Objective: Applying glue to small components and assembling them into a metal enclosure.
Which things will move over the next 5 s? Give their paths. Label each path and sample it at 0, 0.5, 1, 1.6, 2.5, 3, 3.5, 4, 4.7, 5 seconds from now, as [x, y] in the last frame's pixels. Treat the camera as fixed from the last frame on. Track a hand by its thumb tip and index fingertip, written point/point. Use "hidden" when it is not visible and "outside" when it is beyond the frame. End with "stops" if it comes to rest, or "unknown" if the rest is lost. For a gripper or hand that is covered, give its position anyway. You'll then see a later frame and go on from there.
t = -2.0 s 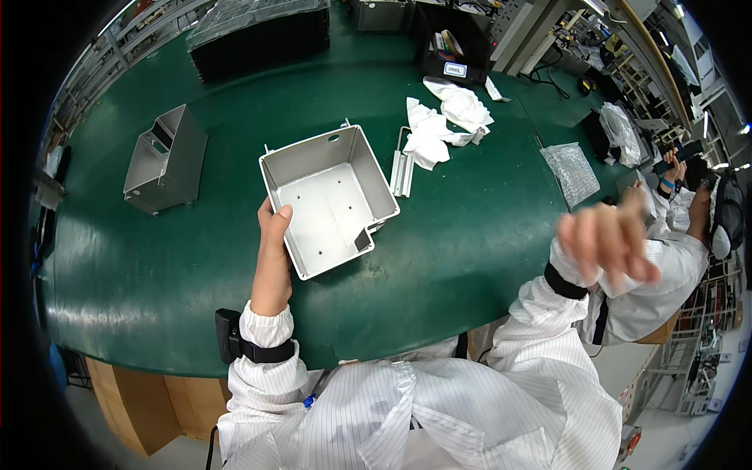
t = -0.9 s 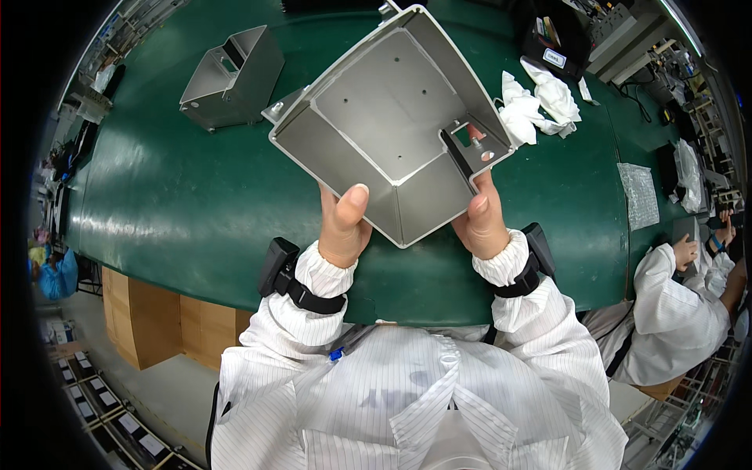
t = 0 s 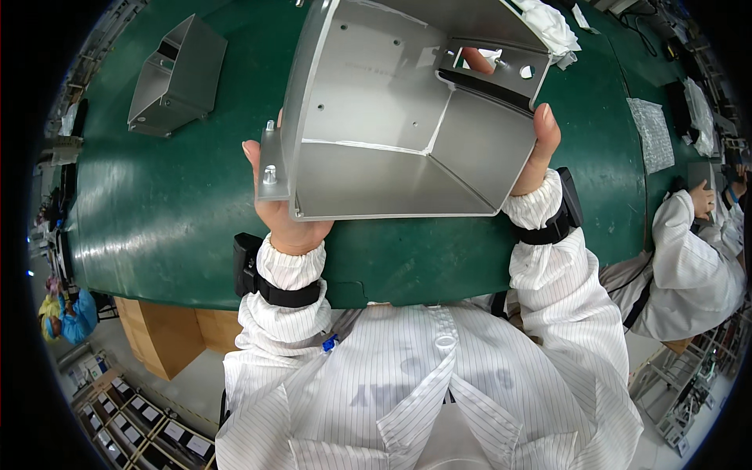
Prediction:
grey metal enclosure: [405, 106] [411, 100] [424, 96] [430, 98] [428, 226] [438, 220] [441, 211] stops
white glue tube with nozzle: [567, 58] [567, 58] [567, 58] [567, 58] [567, 58] [546, 57] [551, 68] [557, 77] stops
bunch of metal rods with hex key: [478, 76] [478, 76] [478, 76] [478, 76] [478, 76] [478, 76] [478, 76] [471, 81] [392, 78] hidden
left hand: [232, 157]/[294, 106] [213, 179]/[299, 102] [201, 202]/[304, 106] [200, 205]/[306, 107] [346, 231]/[358, 165] [367, 219]/[363, 172] [357, 204]/[368, 184] [464, 98]/[473, 96] [417, 61]/[413, 60] [417, 57]/[419, 44]
right hand: [544, 103]/[469, 65] [556, 86]/[469, 57] [561, 75]/[458, 56] [554, 76]/[453, 58] [426, 120]/[414, 133] [547, 70]/[552, 51] [550, 82]/[557, 79] [561, 77]/[554, 79] [553, 73]/[544, 72] [526, 68]/[522, 72]

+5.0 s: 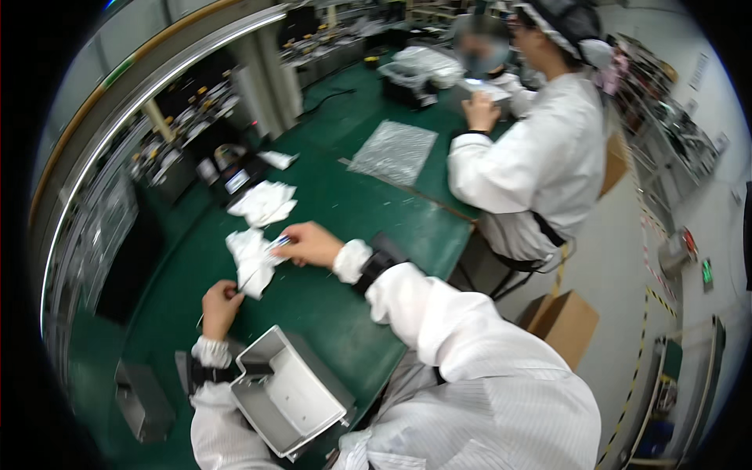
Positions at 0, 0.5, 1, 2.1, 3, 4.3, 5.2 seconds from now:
white glue tube with nozzle: [275, 248] [276, 243] [281, 247] [298, 200] [139, 344] [150, 338] [156, 345]
left hand: [240, 297]/[234, 288] [252, 275]/[250, 270] [267, 282]/[263, 271] [190, 314]/[189, 300] [184, 345]/[179, 334] [168, 346]/[187, 358] [183, 338]/[188, 336]
right hand: [273, 253]/[280, 251] [272, 249]/[283, 256] [279, 260]/[288, 265] [327, 172]/[296, 201] [179, 338]/[197, 326] [174, 346]/[201, 344] [179, 338]/[208, 346]

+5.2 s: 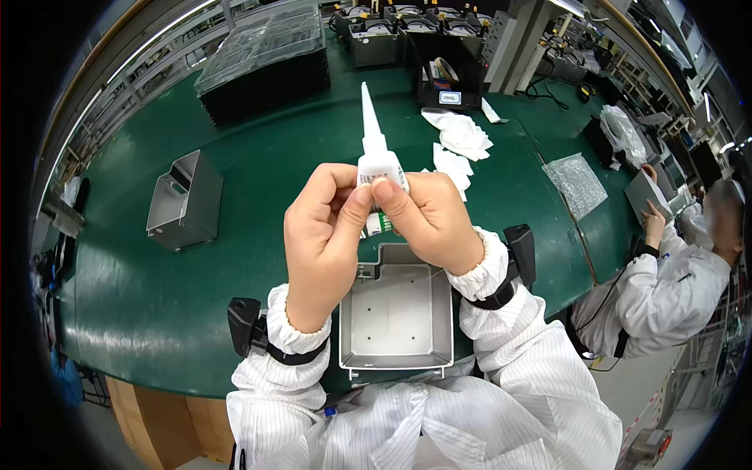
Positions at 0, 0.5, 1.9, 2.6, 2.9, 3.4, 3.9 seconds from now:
white glue tube with nozzle: [380, 170] [383, 163] [454, 182] [448, 288] [407, 293] [406, 285] [405, 284]
bunch of metal rods with hex key: hidden hidden [323, 229] [335, 239] stops
left hand: [367, 187]/[368, 189] [373, 179]/[371, 185] [336, 227]/[340, 225] [346, 256]/[375, 253] [352, 255]/[379, 263] [359, 257]/[383, 256] [359, 257]/[383, 258]
right hand: [379, 185]/[378, 216] [385, 168]/[377, 173] [458, 174]/[443, 186] [442, 301]/[466, 290] [413, 304]/[435, 299] [412, 296]/[434, 293] [412, 294]/[432, 290]

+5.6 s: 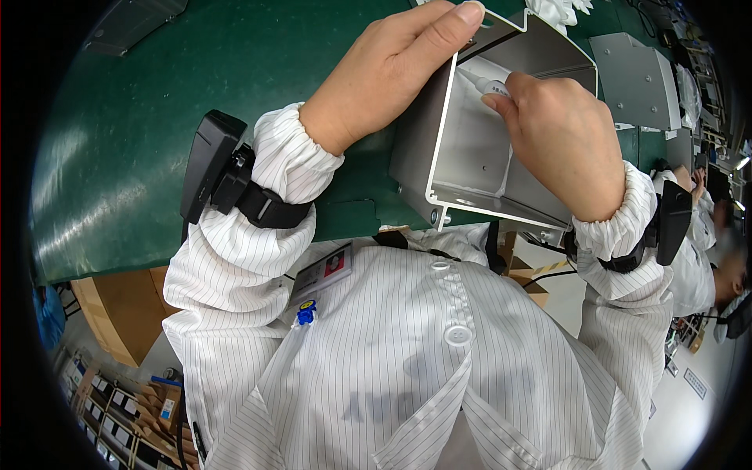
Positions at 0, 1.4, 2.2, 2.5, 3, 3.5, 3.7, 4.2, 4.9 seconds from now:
grey metal enclosure: [493, 123] [494, 122] [532, 136] [476, 101] [286, 38] outside outside outside outside
white glue tube with nozzle: hidden [533, 96] [601, 45] [550, 4] [519, 0] outside outside [495, 0] outside
left hand: [476, 7]/[475, 46] [457, 15]/[471, 44] [462, 224]/[475, 176] [486, 239]/[511, 222] [324, 149]/[299, 130] outside outside outside unknown

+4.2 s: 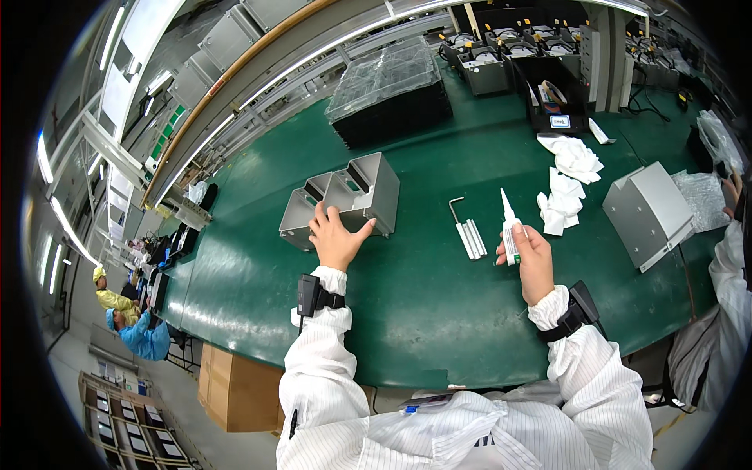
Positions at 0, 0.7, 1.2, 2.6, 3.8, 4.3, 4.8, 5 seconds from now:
grey metal enclosure: [362, 195] [337, 191] [325, 187] [317, 185] stops
grey metal enclosure: [303, 214] [288, 209] [280, 211] stops
left hand: [369, 223]/[335, 213] [333, 214]/[305, 205] [330, 206]/[299, 199] [330, 204]/[296, 196] [428, 432]/[355, 461] [403, 408]/[328, 406] [395, 407]/[340, 391] [448, 302]/[440, 270]
right hand: [518, 223]/[504, 235] [517, 219]/[503, 230] [520, 222]/[506, 235] [530, 225]/[517, 235] [521, 225]/[510, 233] [524, 229]/[513, 239] [519, 231]/[509, 237] [528, 223]/[518, 228]

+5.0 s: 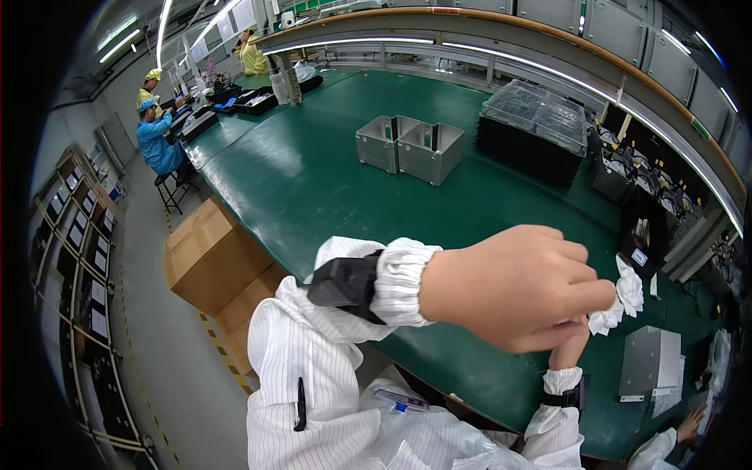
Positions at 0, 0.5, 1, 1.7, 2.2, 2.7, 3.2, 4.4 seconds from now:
grey metal enclosure: [650, 363] [650, 363] [650, 363] [650, 363] [646, 364] [643, 365] [621, 374] [477, 340]
white glue tube with nozzle: hidden [596, 313] [638, 353] [612, 431] [611, 423] [613, 422] [612, 427] [631, 439]
left hand: [568, 328]/[586, 303] [545, 329]/[543, 282] [565, 313]/[552, 270] [671, 367]/[686, 319] [666, 366]/[671, 326] [661, 362]/[668, 356] [623, 389]/[622, 371] [478, 423]/[450, 394]
right hand: [578, 308]/[566, 307] [607, 308]/[592, 304] [649, 355]/[633, 346] [616, 437]/[611, 423] [616, 428]/[610, 415] [617, 428]/[611, 415] [616, 434]/[612, 420] [638, 444]/[635, 433]

